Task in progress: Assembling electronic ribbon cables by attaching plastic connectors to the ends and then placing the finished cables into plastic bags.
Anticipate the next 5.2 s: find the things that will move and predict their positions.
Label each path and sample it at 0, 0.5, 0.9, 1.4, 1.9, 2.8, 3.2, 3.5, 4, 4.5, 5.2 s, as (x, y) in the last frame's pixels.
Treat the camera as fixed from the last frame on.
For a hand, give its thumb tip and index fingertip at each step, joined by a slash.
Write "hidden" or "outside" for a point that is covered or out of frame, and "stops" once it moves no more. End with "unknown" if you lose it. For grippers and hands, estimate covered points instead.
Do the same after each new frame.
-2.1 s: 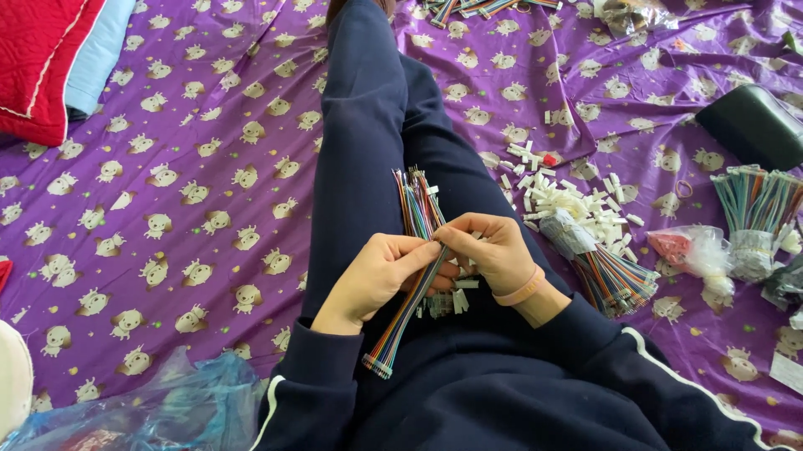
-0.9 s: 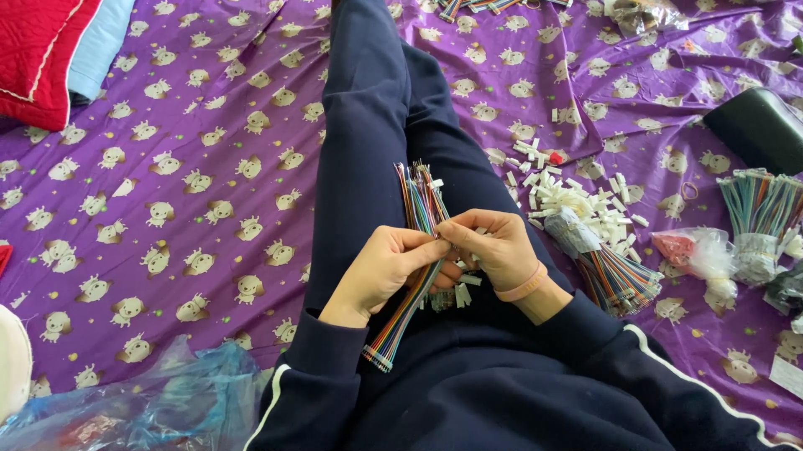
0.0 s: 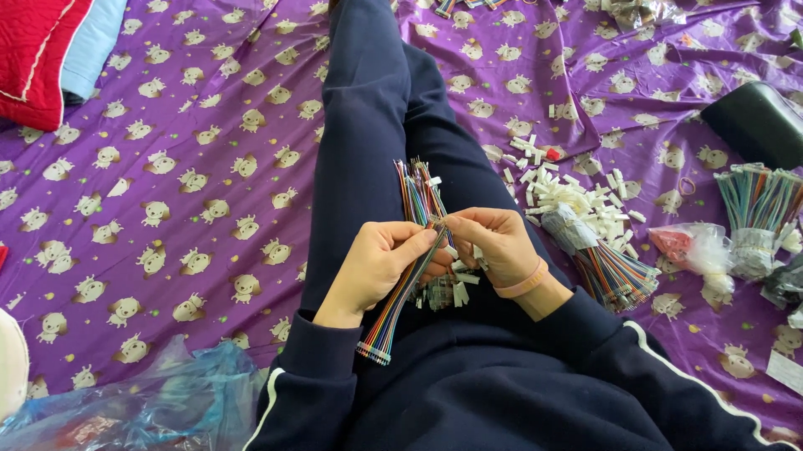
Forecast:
left hand: (430, 234)/(439, 244) (430, 233)/(437, 246) (428, 235)/(434, 247) (428, 232)/(434, 242) (437, 242)/(442, 244) (438, 243)/(440, 245) (442, 245)/(443, 249) (442, 245)/(443, 249) (441, 243)/(442, 246) (444, 249)/(444, 252) (441, 243)/(445, 249)

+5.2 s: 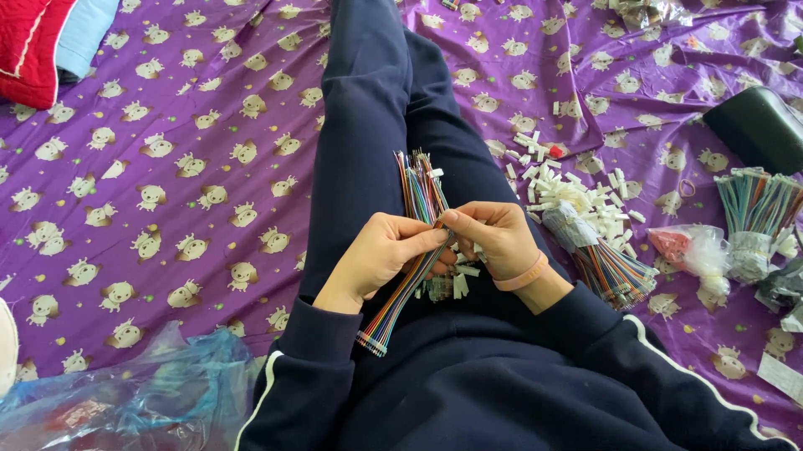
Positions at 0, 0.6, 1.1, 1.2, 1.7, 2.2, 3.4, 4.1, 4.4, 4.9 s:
multicolored ribbon cable: (404, 289) (402, 294) (401, 293) (402, 293) (402, 292) (401, 287) (406, 281) (406, 274) stops
left hand: (444, 235)/(447, 242) (445, 241)/(446, 250) (446, 242)/(448, 251) (446, 242)/(447, 251) (445, 241)/(448, 248) (443, 238)/(446, 245) (440, 234)/(449, 238) (436, 223)/(437, 231) stops
right hand: (448, 211)/(447, 225) (445, 216)/(441, 224) (443, 218)/(438, 220) (442, 218)/(438, 220) (443, 217)/(438, 220) (441, 216)/(438, 219) (444, 210)/(441, 217) (451, 203)/(444, 206) stops

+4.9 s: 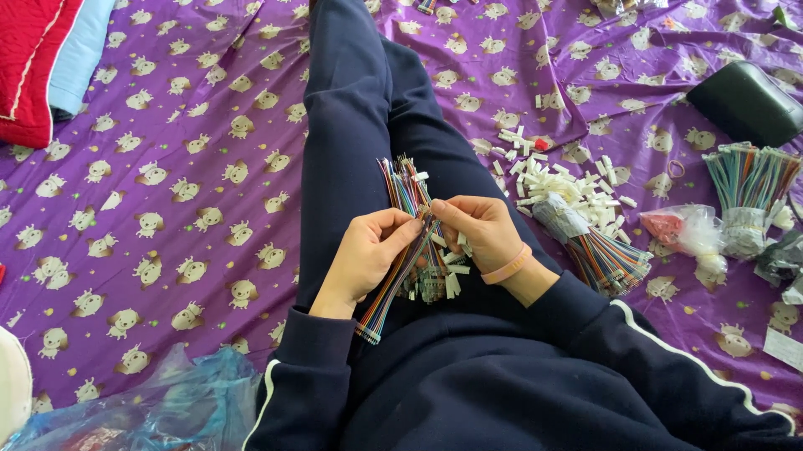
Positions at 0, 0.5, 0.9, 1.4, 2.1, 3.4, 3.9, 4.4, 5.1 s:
handful of white plastic connectors: (463, 241) (463, 240) (464, 238) (473, 215) (462, 232) (459, 244) stops
single white plastic connector: hidden hidden hidden hidden (449, 206) (430, 214) stops
right hand: (439, 203)/(431, 211) (438, 201)/(432, 214) (442, 197)/(436, 212) (466, 209)/(447, 175) (436, 216)/(432, 199) (433, 223)/(422, 212) (433, 220)/(426, 213) (432, 216)/(425, 209) (435, 212)/(427, 207)

